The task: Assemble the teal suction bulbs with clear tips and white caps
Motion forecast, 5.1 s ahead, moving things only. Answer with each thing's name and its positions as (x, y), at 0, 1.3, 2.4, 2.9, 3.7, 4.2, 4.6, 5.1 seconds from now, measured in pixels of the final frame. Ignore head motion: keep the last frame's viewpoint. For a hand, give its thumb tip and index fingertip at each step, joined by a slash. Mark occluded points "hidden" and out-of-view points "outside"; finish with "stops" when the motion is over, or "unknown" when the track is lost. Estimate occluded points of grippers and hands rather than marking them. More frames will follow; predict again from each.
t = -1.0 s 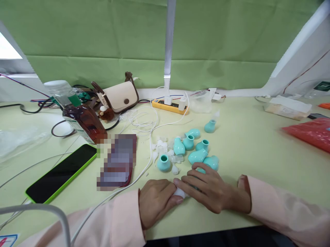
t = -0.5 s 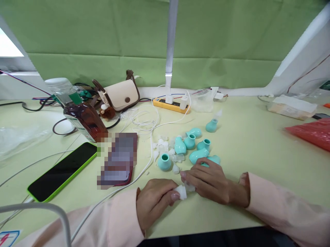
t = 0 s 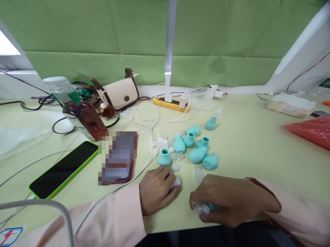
teal suction bulb: hidden (194, 164) (194, 177) (192, 178) (193, 173) (192, 170) (191, 172) (192, 176)
white pointed cap: (176, 183) hidden (155, 153) stops
clear plastic tip: hidden (186, 149) (191, 165) (182, 169) (185, 165) (184, 164) (183, 165) (181, 164)
teal suction bulb: (164, 158) (159, 140) stops
teal suction bulb: (179, 144) (177, 134) stops
teal suction bulb: (189, 140) (180, 127) stops
teal suction bulb: (193, 131) (183, 121) stops
teal suction bulb: (197, 155) (195, 136) stops
teal suction bulb: (203, 143) (209, 139) stops
left hand: (179, 187)/(172, 187) (183, 154)/(180, 147) (183, 183)/(180, 190) (184, 175)/(177, 182) (181, 168)/(180, 168) (181, 168)/(181, 169) (180, 169)/(179, 171) (178, 171)/(177, 172)

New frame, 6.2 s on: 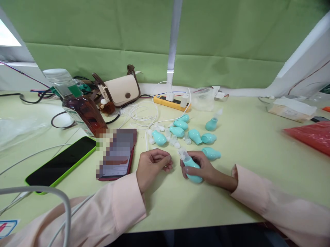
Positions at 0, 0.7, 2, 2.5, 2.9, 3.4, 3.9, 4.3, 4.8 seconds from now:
teal suction bulb: (193, 172) (189, 184) (193, 170) (185, 153) (192, 145) (189, 147) stops
teal suction bulb: (211, 125) (211, 125) (211, 125) (211, 125) (211, 125) (211, 125) (220, 120) (201, 183) (190, 186)
white pointed cap: (220, 112) (220, 112) (220, 112) (220, 112) (220, 112) (225, 111) (230, 111) (189, 185) (174, 183)
clear plastic tip: (184, 156) (175, 181) (176, 160) (180, 156) (183, 153) (178, 150) stops
clear plastic tip: (217, 117) (217, 117) (217, 117) (217, 117) (217, 117) (221, 115) (225, 114) (210, 139) (184, 183)
left hand: (174, 157)/(171, 158) (185, 178)/(170, 190) (168, 162)/(172, 157) (188, 196)/(198, 188) (181, 181)/(183, 165) (185, 189)/(189, 172) (182, 186)/(187, 174) (182, 190)/(176, 183) (187, 186)/(175, 194)
right hand: (183, 171)/(184, 169) (180, 185)/(184, 185) (186, 172)/(186, 169) (181, 151)/(184, 148) (188, 142)/(194, 143) (207, 119)/(215, 109) (214, 118)/(213, 112) (194, 178)/(196, 181) (186, 191)/(192, 195)

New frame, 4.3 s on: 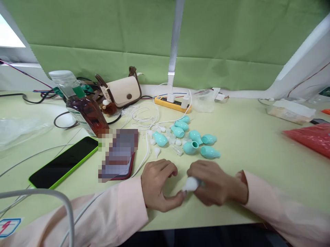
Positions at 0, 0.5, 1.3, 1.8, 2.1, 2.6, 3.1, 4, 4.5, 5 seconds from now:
teal suction bulb: (201, 183) (191, 186) (192, 183) (192, 175) (199, 176) (192, 184) (185, 186) (190, 185) stops
white pointed cap: (190, 185) (176, 183) (168, 154) (164, 154) stops
clear plastic tip: (210, 140) (184, 183) (184, 182) (184, 173) (188, 168) (182, 169) (183, 166) (183, 167) (188, 171) (190, 174)
left hand: (183, 190)/(177, 183) (188, 186)/(176, 194) (168, 161)/(172, 150) (182, 174)/(181, 166) (184, 177)/(179, 171) (186, 174)/(180, 178) (183, 172)/(180, 177) (184, 169)/(183, 169) (184, 172)/(184, 172) (186, 174)/(184, 177)
right hand: (195, 178)/(197, 181) (187, 191)/(193, 195) (189, 188)/(192, 193) (189, 184)/(178, 189) (187, 175)/(187, 162) (183, 178)/(186, 168) (186, 176)/(186, 167) (180, 175)/(187, 173) (182, 181)/(184, 182) (186, 184)/(188, 186)

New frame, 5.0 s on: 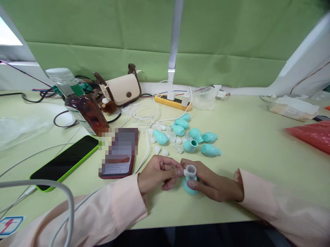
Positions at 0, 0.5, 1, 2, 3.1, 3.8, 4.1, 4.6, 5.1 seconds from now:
teal suction bulb: (191, 185) (190, 185) (190, 184) (189, 181) (190, 185) (192, 193) (192, 196) (185, 173) (182, 159)
clear plastic tip: (191, 172) (188, 170) (187, 169) (188, 163) (177, 187) (179, 187) (174, 176) (170, 160) (170, 154)
left hand: (186, 172)/(185, 175) (184, 170)/(181, 173) (181, 172)/(179, 173) (174, 165)/(174, 168) (190, 192)/(174, 189) (190, 188)/(175, 199) (178, 164)/(167, 184) (171, 164)/(174, 157) (165, 157)/(171, 150)
right hand: (187, 182)/(188, 184) (185, 179)/(185, 182) (186, 176)/(186, 181) (185, 167)/(187, 174) (181, 188)/(185, 186) (182, 210)/(187, 195) (185, 206)/(185, 192) (185, 170)/(182, 164) (183, 165)/(180, 161)

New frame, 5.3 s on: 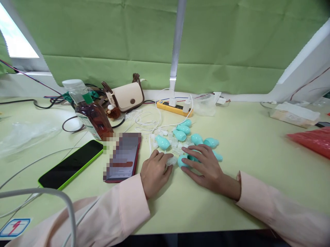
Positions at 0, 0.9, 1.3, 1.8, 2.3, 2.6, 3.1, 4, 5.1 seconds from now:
teal suction bulb: (184, 161) (183, 161) (183, 157) (185, 149) stops
white pointed cap: (167, 156) (167, 156) (167, 156) (162, 153) (161, 150) stops
clear plastic tip: (172, 161) (186, 199) (183, 181) (179, 170) (191, 194) (191, 206) (184, 194) (169, 169) (169, 170)
left hand: (170, 164)/(173, 157) (184, 201)/(183, 199) (177, 184)/(180, 180) (175, 175)/(181, 170) (187, 193)/(194, 185) (196, 211)/(204, 207) (188, 203)/(187, 190) (173, 169)/(170, 159) (174, 172)/(176, 163)
right hand: (185, 167)/(182, 162) (188, 176)/(183, 176) (188, 166)/(183, 169) (192, 157)/(187, 160) (188, 163)/(185, 163) (175, 172)/(168, 169) (156, 182)/(157, 181) (174, 170)/(172, 166) (172, 173)/(172, 172)

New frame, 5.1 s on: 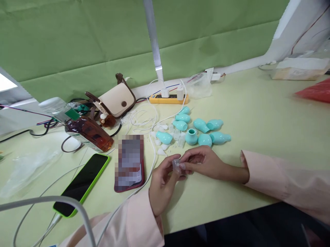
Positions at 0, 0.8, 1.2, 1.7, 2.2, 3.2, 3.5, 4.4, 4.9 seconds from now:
teal suction bulb: (191, 137) (191, 137) (191, 137) (191, 137) (191, 136) (194, 166) (197, 167) (195, 167) (194, 165)
left hand: (182, 167)/(182, 157) (181, 171)/(181, 156) (179, 168)/(177, 159) (187, 170)/(186, 165) (180, 170)/(177, 159) (177, 171)/(173, 163) (178, 171)/(177, 164) (182, 172)/(181, 166) (182, 176)/(184, 168)
right hand: (181, 168)/(180, 167) (182, 172)/(179, 161) (184, 172)/(178, 164) (184, 171)/(180, 163) (189, 139)/(194, 127) (186, 174)/(183, 163) (188, 174)/(185, 164) (188, 175)/(186, 166) (187, 181)/(186, 167)

